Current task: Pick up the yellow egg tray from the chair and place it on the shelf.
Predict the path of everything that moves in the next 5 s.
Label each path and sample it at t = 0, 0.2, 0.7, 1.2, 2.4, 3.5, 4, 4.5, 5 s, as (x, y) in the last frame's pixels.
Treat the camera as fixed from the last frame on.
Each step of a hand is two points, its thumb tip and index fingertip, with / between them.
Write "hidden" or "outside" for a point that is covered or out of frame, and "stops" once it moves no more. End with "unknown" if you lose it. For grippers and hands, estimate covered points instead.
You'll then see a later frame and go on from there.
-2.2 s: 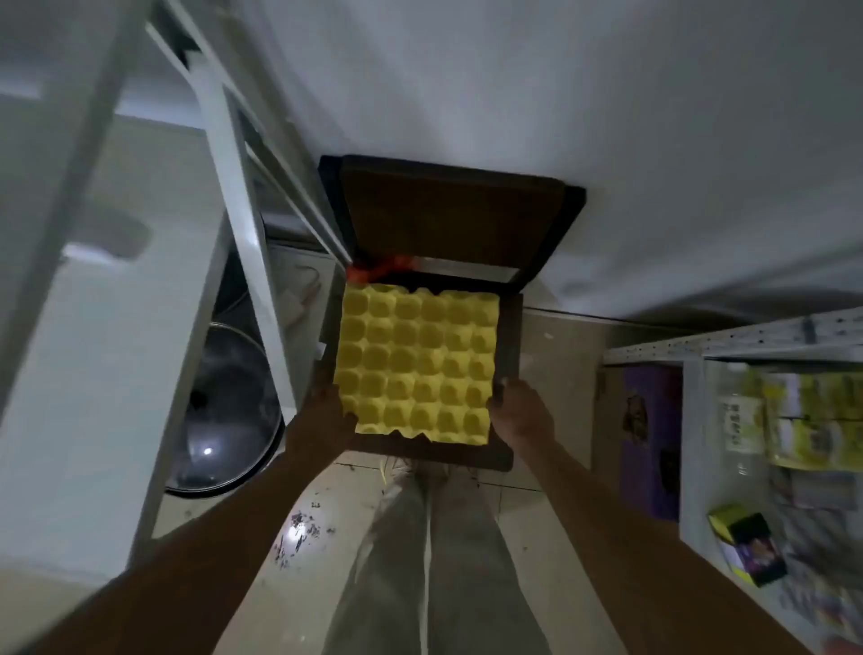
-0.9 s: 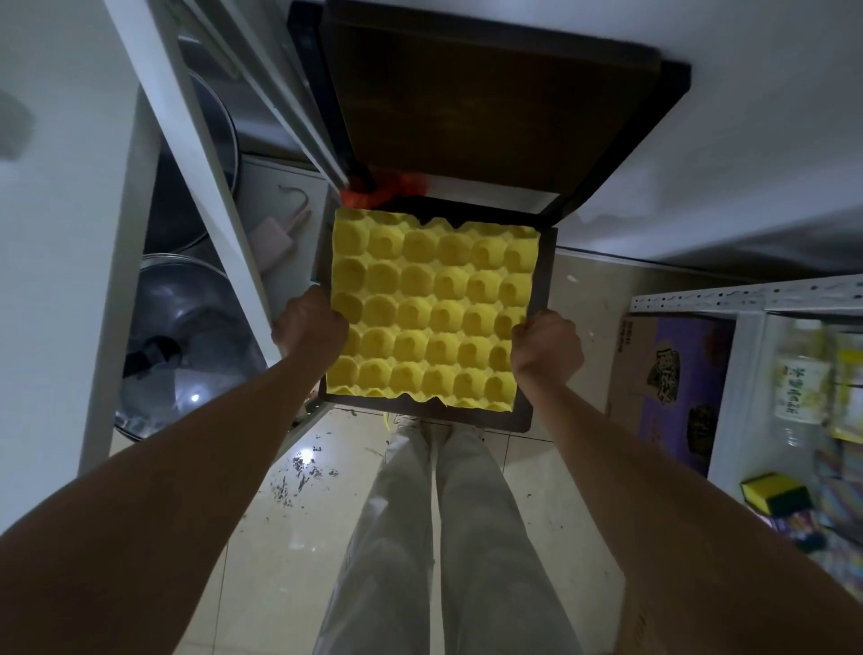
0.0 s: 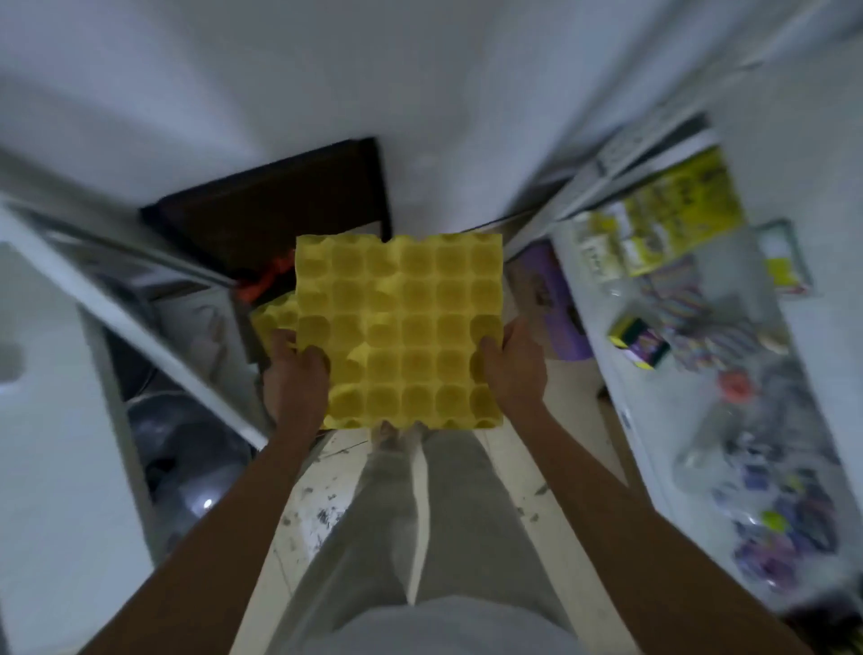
yellow egg tray: (401, 331) (520, 359) outside outside outside outside stops
yellow egg tray: (274, 321) (274, 321) (274, 321) (274, 321) (274, 321) (274, 321) (274, 321) (274, 321) (337, 326)
left hand: (312, 354)/(301, 339) (417, 334)/(414, 316) (833, 520)/outside outside outside (420, 487)/(382, 460) (330, 568)/(306, 529) (321, 455)/(308, 451) (294, 374)/(279, 373)
right hand: (491, 339)/(506, 344) (642, 413)/(660, 429) outside outside outside (530, 448)/(545, 415) (442, 475)/(461, 456) (432, 360)/(430, 368) (403, 304)/(409, 310)

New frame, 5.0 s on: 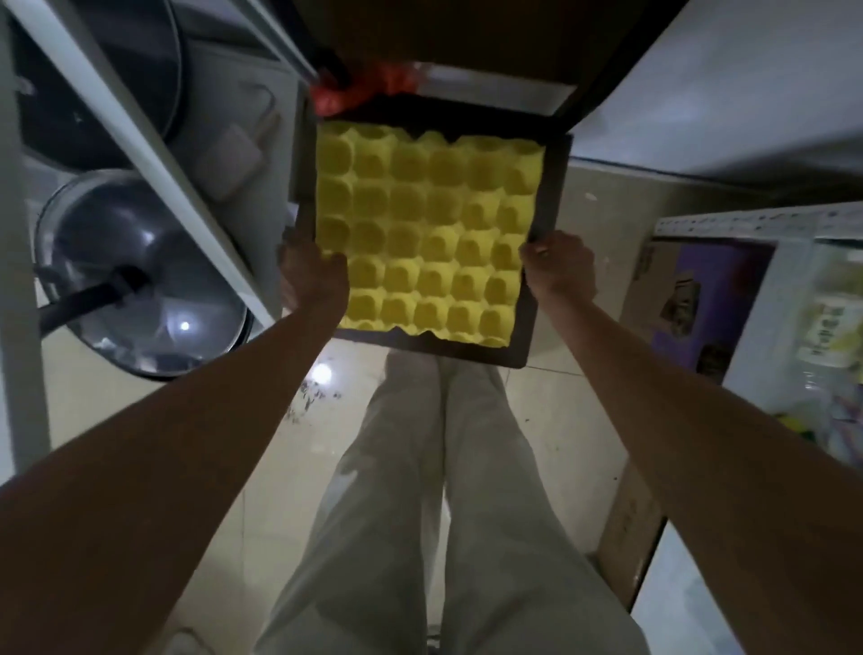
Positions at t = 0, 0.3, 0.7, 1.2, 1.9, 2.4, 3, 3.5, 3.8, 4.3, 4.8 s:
yellow egg tray: (425, 232) (427, 230) (425, 231) (463, 259) outside outside outside outside outside outside hidden
left hand: (333, 261)/(315, 247) (323, 248)/(314, 244) (316, 242)/(309, 242) (317, 267)/(307, 257) outside outside outside outside outside outside outside
right hand: (527, 243)/(527, 254) (520, 249)/(528, 261) (529, 248)/(536, 252) (606, 340)/(605, 343) outside outside outside outside outside outside outside

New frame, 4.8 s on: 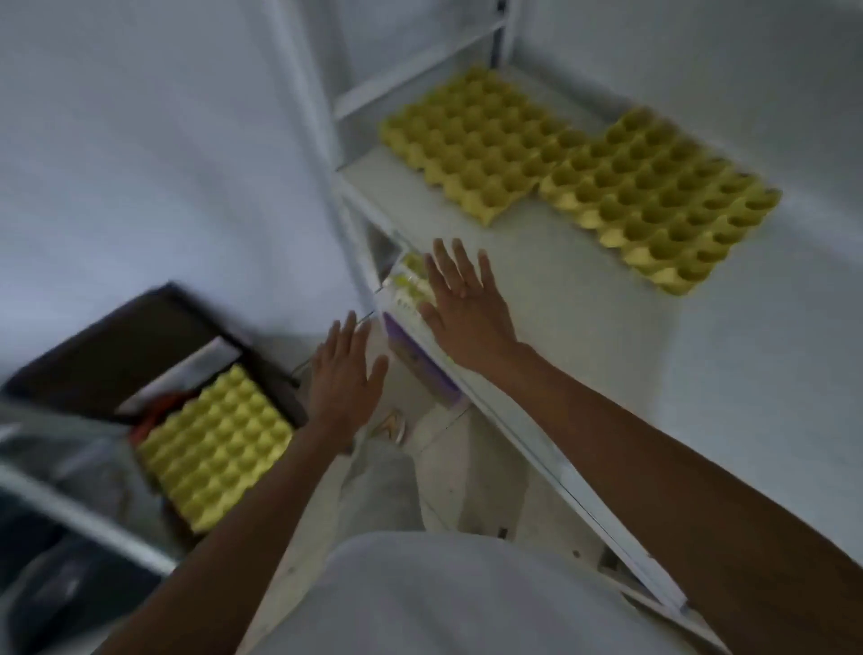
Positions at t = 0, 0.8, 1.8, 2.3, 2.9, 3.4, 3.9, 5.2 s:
yellow egg tray: (216, 446) (216, 446) (243, 446) (249, 445) (248, 447) (254, 450) (247, 434) (478, 532)
left hand: (383, 356)/(366, 325) (168, 648)/(147, 612) (164, 488)/(158, 480) (156, 497)/(168, 494) (148, 504)/(167, 510) (152, 511)/(164, 512) (139, 468)/(150, 476) (360, 524)/(377, 525)
right hand: (426, 300)/(435, 260) (254, 512)/(270, 489) (247, 402)/(256, 409) (256, 400)/(260, 410) (260, 401)/(269, 399) (245, 413)/(257, 414) (251, 409)/(256, 408) outside

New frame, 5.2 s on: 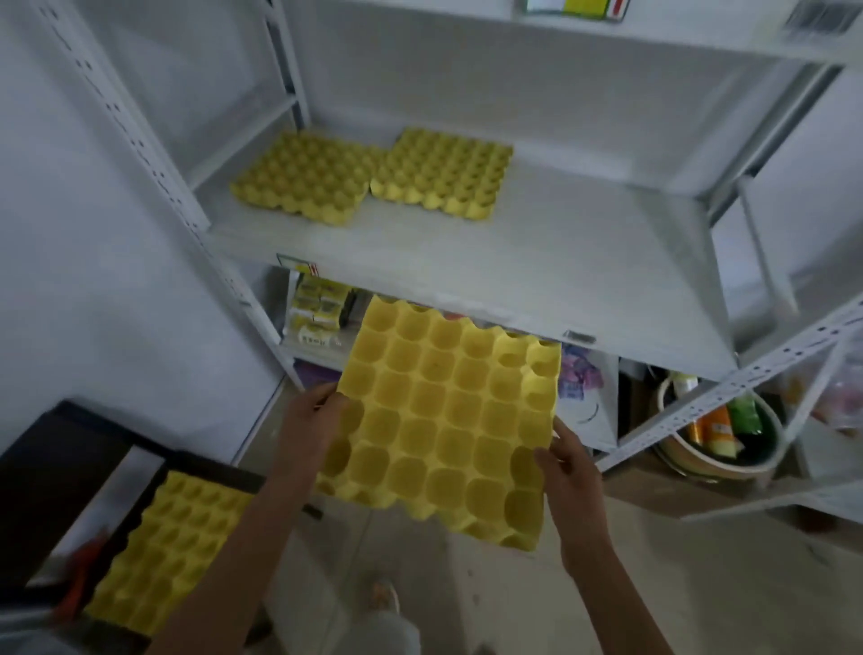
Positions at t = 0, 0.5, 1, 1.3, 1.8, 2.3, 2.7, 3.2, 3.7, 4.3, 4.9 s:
yellow egg tray: (442, 419) (417, 329) (413, 261) (410, 255) (407, 256) stops
yellow egg tray: (169, 551) (169, 551) (169, 551) (169, 551) (169, 551) (169, 551) (169, 551) (169, 551) (169, 551) (195, 549) (197, 545)
left hand: (348, 392)/(361, 392) (325, 291)/(331, 302) (335, 235)/(341, 246) (334, 228)/(340, 229) (344, 231)/(335, 227) (323, 399)/(279, 395) (327, 642)/outside outside (198, 627)/(166, 636) (144, 622)/(149, 636) (145, 610)/(147, 614)
right hand: (538, 448)/(540, 408) (491, 355)/(498, 327) (475, 269)/(479, 249) (472, 265)/(476, 244) (469, 261)/(488, 246) (381, 318)/(363, 287) (346, 516)/(319, 493) (334, 573)/(316, 542) (239, 533)/(241, 515) (216, 479)/(222, 483) (214, 483)/(223, 477)

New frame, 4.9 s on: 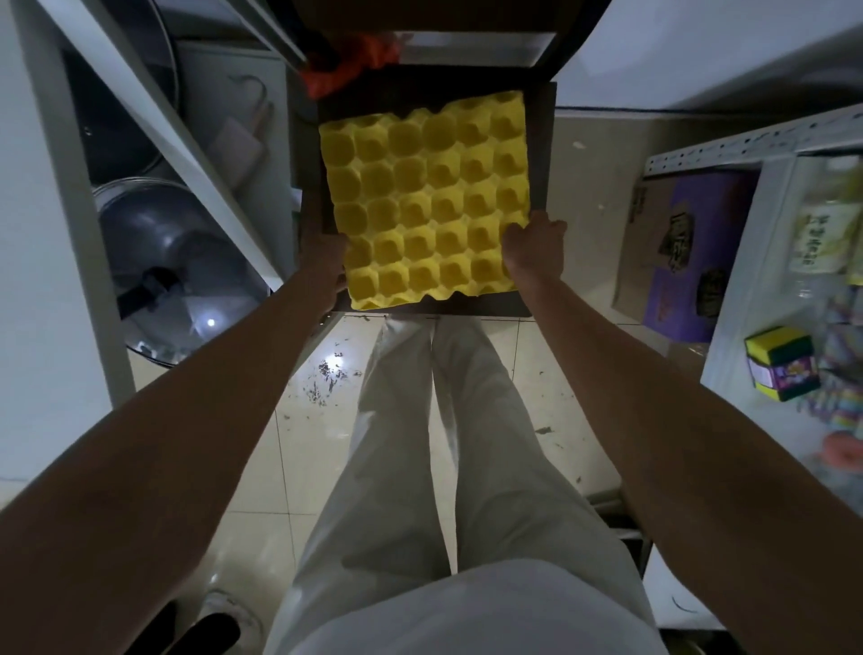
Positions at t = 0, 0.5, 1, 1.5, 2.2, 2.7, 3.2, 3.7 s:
yellow egg tray: (429, 200) (425, 205) (669, 405) outside outside outside outside outside
left hand: (353, 245)/(349, 232) (332, 228)/(318, 220) (671, 395)/(631, 360) outside outside outside outside outside
right hand: (522, 228)/(530, 223) (540, 246)/(546, 244) outside outside outside outside outside outside

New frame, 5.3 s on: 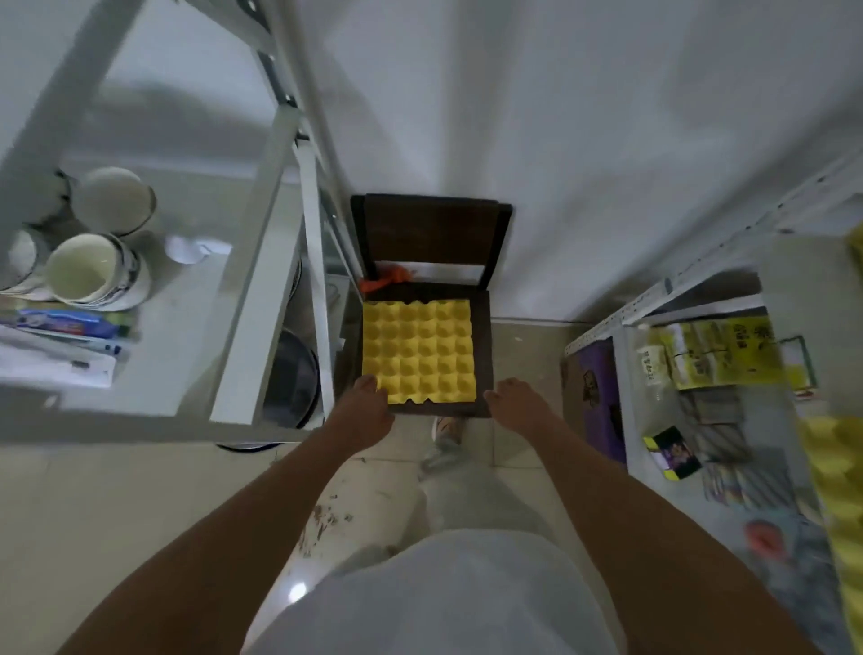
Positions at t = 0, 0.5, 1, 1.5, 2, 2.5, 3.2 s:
yellow egg tray: (418, 351) (415, 371) (432, 381) (584, 489) outside outside outside
left hand: (388, 404)/(387, 386) (380, 355)/(375, 348) (384, 343)/(385, 343) (610, 402)/(599, 392) outside outside outside
right hand: (489, 390)/(499, 398) (473, 338)/(481, 338) (493, 366)/(493, 361) (726, 650)/(753, 640) outside outside outside

